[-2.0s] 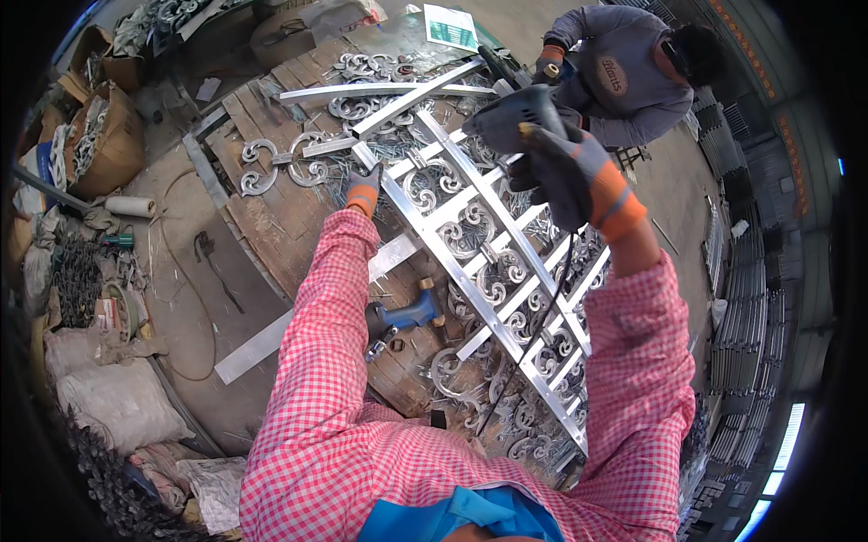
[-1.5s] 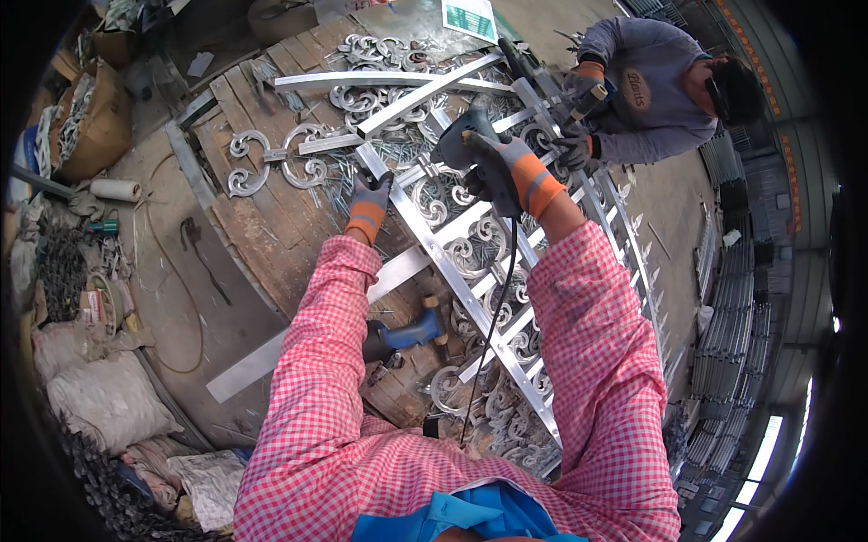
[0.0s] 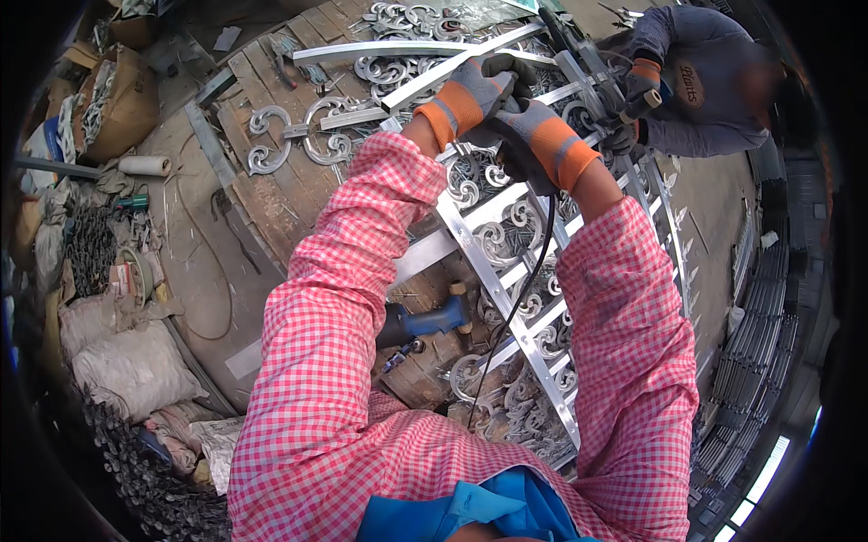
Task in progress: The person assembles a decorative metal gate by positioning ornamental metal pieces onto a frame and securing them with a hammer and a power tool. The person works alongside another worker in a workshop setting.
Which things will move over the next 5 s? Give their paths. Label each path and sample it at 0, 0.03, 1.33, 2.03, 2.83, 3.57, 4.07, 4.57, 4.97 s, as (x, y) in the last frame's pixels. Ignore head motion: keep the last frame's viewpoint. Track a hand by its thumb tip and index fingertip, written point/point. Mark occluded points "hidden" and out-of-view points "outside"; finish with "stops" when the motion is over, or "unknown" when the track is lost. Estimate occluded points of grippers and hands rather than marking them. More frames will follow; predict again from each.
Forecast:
dark corded electric drill: (507, 115) (506, 114) (567, 186) (597, 359) (579, 297) (580, 272) (588, 275) (585, 270) (626, 363)
left hand: (511, 77)/(529, 76) (513, 77)/(530, 76) (401, 197)/(390, 182) (447, 128)/(448, 117) (473, 229)/(481, 210) (598, 249)/(603, 247) (615, 243)/(613, 252) (594, 236)/(600, 219) (428, 352)/(435, 342)
right hand: (494, 135)/(485, 125) (494, 136)/(486, 124) (570, 197)/(564, 180) (595, 383)/(599, 355) (584, 303)/(580, 292) (558, 276)/(567, 281) (579, 267)/(574, 255) (574, 271)/(571, 271) (626, 381)/(631, 349)

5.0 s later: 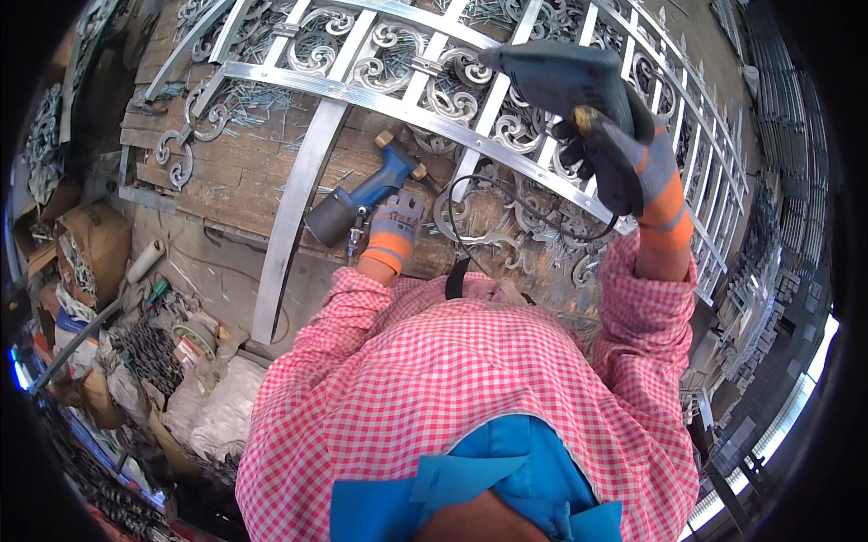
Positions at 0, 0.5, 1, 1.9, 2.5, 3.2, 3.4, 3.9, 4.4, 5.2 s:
dark corded electric drill: (576, 92) (632, 225) (630, 223) (604, 129) (612, 129) (599, 123) (613, 125) (695, 297) (707, 355) (705, 382)
left hand: (411, 218)/(413, 205) (414, 108)/(410, 101) (416, 60)/(406, 48) (615, 94)/(619, 87) (623, 112)/(634, 112) (619, 98)/(616, 103) (561, 83)/(565, 66) (495, 223)/(486, 208) (522, 225)/(518, 208) (562, 231)/(561, 213)
right hand: (583, 109)/(580, 78) (633, 241)/(634, 223) (632, 239)/(632, 220) (603, 134)/(603, 136) (593, 129)/(601, 150) (587, 127)/(589, 132) (613, 128)/(614, 119) (707, 321)/(694, 294) (708, 379)/(704, 354) (694, 409)/(696, 386)

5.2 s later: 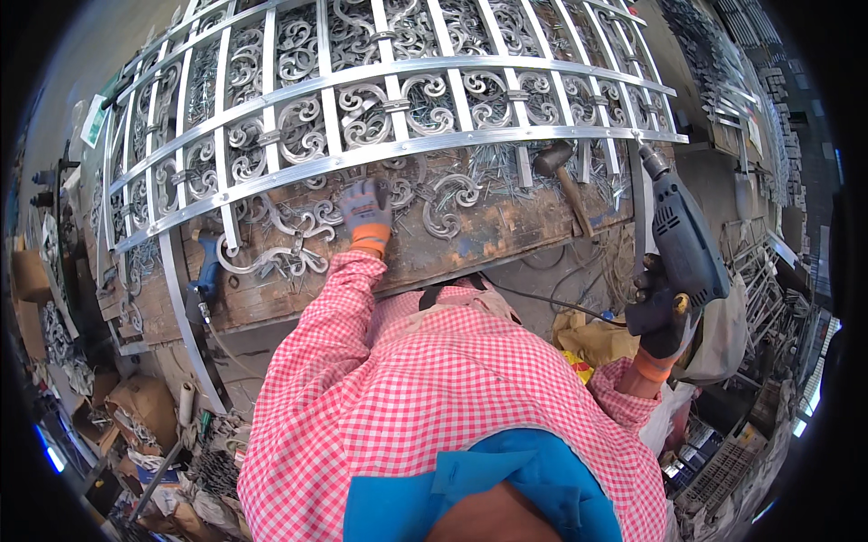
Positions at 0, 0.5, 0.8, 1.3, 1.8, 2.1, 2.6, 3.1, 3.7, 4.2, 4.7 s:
dark corded electric drill: (682, 241) (668, 211) (677, 182) (646, 136) (602, 123) (557, 103) (430, 78) (406, 77) (400, 74) (400, 75) (420, 53)
left hand: (391, 196)/(378, 182) (468, 168)/(466, 170) (458, 170)/(456, 167) (267, 164)/(262, 162) (265, 138)/(256, 135) (284, 141)/(266, 133) (386, 135)/(378, 123) (387, 142)/(379, 136) (388, 140)/(378, 131) (384, 138)/(375, 132) (380, 136)/(371, 126)
right hand: (683, 298)/(675, 256) (674, 248)/(665, 221) (680, 214)/(675, 190) (660, 172)/(639, 155) (626, 162)/(604, 144) (580, 138)/(572, 114) (431, 76)/(438, 78) (401, 88)/(415, 71) (397, 86)/(420, 78) (400, 89)/(417, 79) (420, 54)/(432, 54)

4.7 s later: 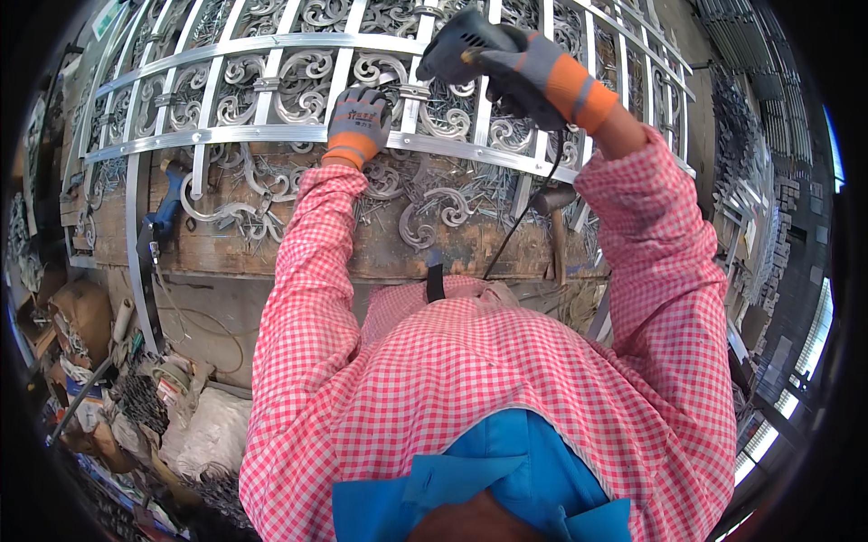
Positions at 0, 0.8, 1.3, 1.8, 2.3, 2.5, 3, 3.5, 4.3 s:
dark corded electric drill: (468, 51) (617, 270) (629, 254) (604, 157) (591, 129) (583, 119) (597, 116) (588, 123) (661, 300)
left hand: (387, 116)/(381, 101) (446, 184)/(450, 177) (397, 84)/(382, 72) (406, 98)/(389, 79) (503, 90)/(502, 72) (604, 86)/(604, 79) (615, 96)/(616, 98) (594, 98)/(597, 103) (487, 198)/(482, 193)
right hand: (469, 54)/(480, 57) (628, 294)/(612, 280) (636, 278)/(625, 261) (605, 163)/(602, 155) (591, 132)/(592, 133) (578, 118)/(584, 122) (582, 124)/(583, 129) (577, 126)/(583, 125) (659, 324)/(656, 308)

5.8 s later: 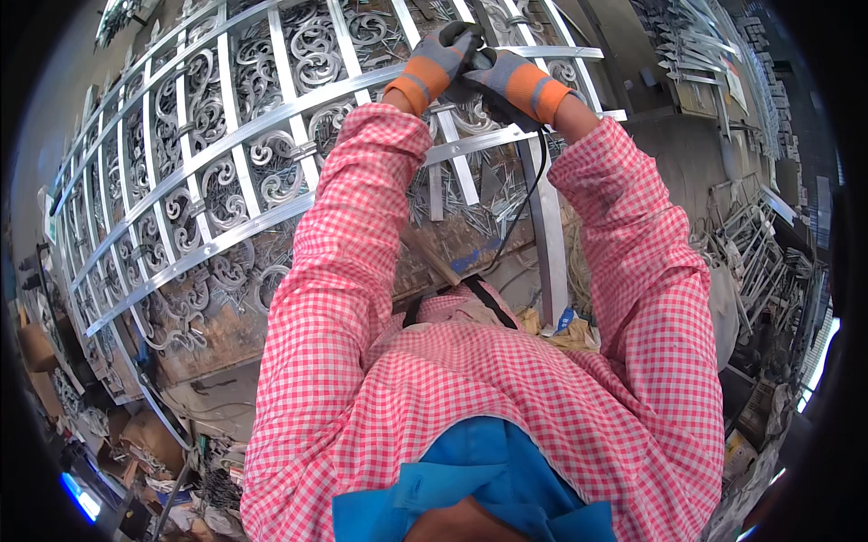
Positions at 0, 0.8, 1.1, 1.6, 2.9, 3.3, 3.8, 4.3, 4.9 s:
dark corded electric drill: (477, 65) (468, 73) (457, 72) (635, 142) (643, 154) (611, 110) (596, 78) (587, 65) (582, 70)
left hand: (470, 35)/(471, 32) (462, 39)/(468, 44) (429, 59)/(429, 49) (494, 205)/(494, 191) (416, 103)/(410, 94) (425, 114)/(415, 98) (469, 80)/(459, 69) (584, 41)/(594, 42) (574, 45)/(584, 45)
right hand: (462, 82)/(470, 82) (463, 90)/(471, 77) (460, 81)/(477, 69) (639, 162)/(636, 137) (650, 167)/(643, 157) (614, 111)/(613, 111) (594, 76)/(598, 89) (583, 65)/(582, 67) (578, 75)/(584, 73)

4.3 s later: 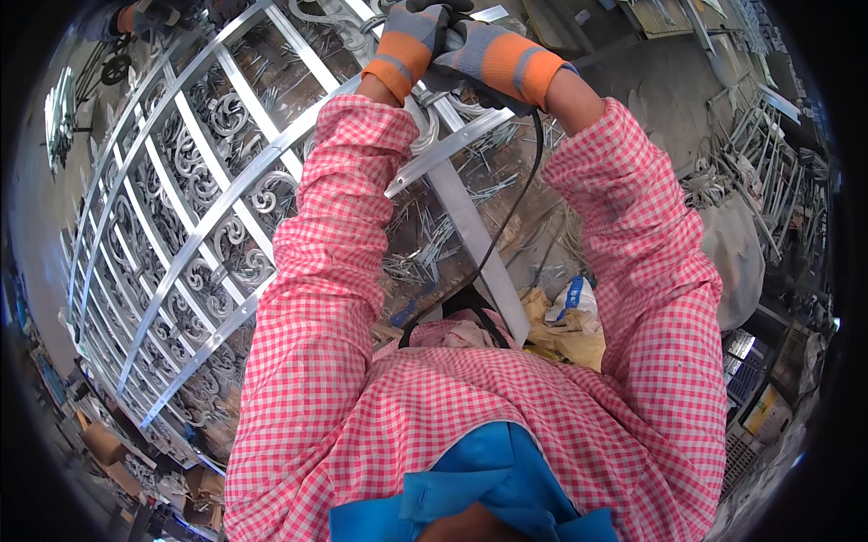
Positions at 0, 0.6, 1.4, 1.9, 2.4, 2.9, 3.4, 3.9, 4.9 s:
dark corded electric drill: (452, 47) (450, 56) (632, 129) (684, 249) (686, 337) (721, 408) (730, 263) (718, 167) outside
left hand: (440, 13)/(457, 6) (430, 24)/(446, 16) (484, 165)/(483, 159) (387, 121)/(387, 106) (457, 67)/(455, 63) (464, 63)/(463, 58) (418, 70)/(423, 61) (441, 94)/(442, 89) (340, 34)/(348, 16)
right hand: (430, 63)/(444, 56) (435, 74)/(455, 59) (658, 158)/(636, 132) (701, 293)/(682, 263) (685, 391)/(659, 369) (685, 386)/(681, 350) (733, 337)/(716, 283) (747, 236)/(716, 187) outside

